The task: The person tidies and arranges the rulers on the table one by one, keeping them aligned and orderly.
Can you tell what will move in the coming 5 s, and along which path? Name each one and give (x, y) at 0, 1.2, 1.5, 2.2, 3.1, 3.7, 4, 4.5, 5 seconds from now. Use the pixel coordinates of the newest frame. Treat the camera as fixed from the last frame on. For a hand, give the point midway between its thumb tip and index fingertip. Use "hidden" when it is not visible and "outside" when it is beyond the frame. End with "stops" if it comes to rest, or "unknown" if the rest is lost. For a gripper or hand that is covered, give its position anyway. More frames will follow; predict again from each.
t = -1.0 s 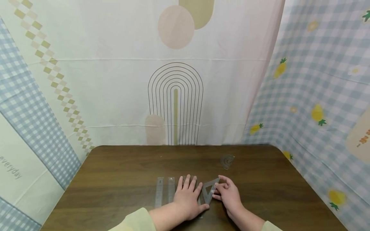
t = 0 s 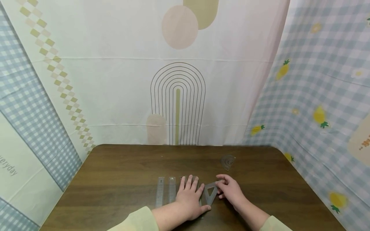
clear triangular ruler: (210, 191) (211, 192) (212, 194) (215, 197) (218, 203) (219, 206) stops
right hand: (217, 179) (215, 187) (216, 189) (220, 196) (223, 203) (225, 205) stops

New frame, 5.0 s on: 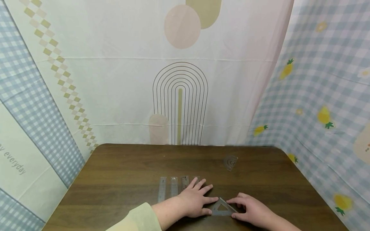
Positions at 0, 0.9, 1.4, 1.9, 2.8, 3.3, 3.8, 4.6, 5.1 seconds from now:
right hand: (229, 208) (231, 202) (232, 192) (234, 184) (237, 166) (237, 160) stops

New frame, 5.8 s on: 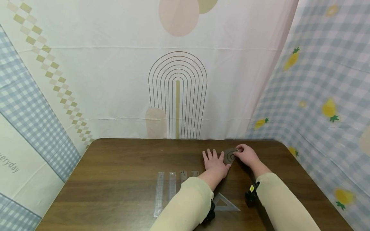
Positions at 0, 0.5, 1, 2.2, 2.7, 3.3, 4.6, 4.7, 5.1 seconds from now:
clear protractor: (231, 156) (231, 155) (230, 156) (230, 159) (231, 162) (233, 169) (246, 191) stops
right hand: (236, 150) (235, 150) (236, 149) (236, 152) (238, 155) (242, 162) (253, 184) stops

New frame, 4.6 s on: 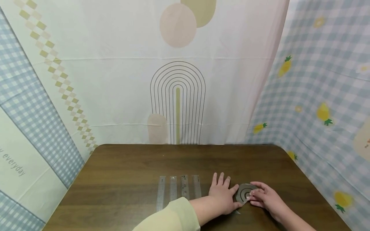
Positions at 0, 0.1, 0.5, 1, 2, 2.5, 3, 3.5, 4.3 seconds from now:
clear protractor: (245, 193) (245, 193) (245, 193) (246, 193) (246, 195) (248, 197) (251, 200) stops
right hand: (252, 187) (252, 187) (250, 186) (247, 189) (249, 191) (252, 195) (254, 198) (255, 199) (258, 201)

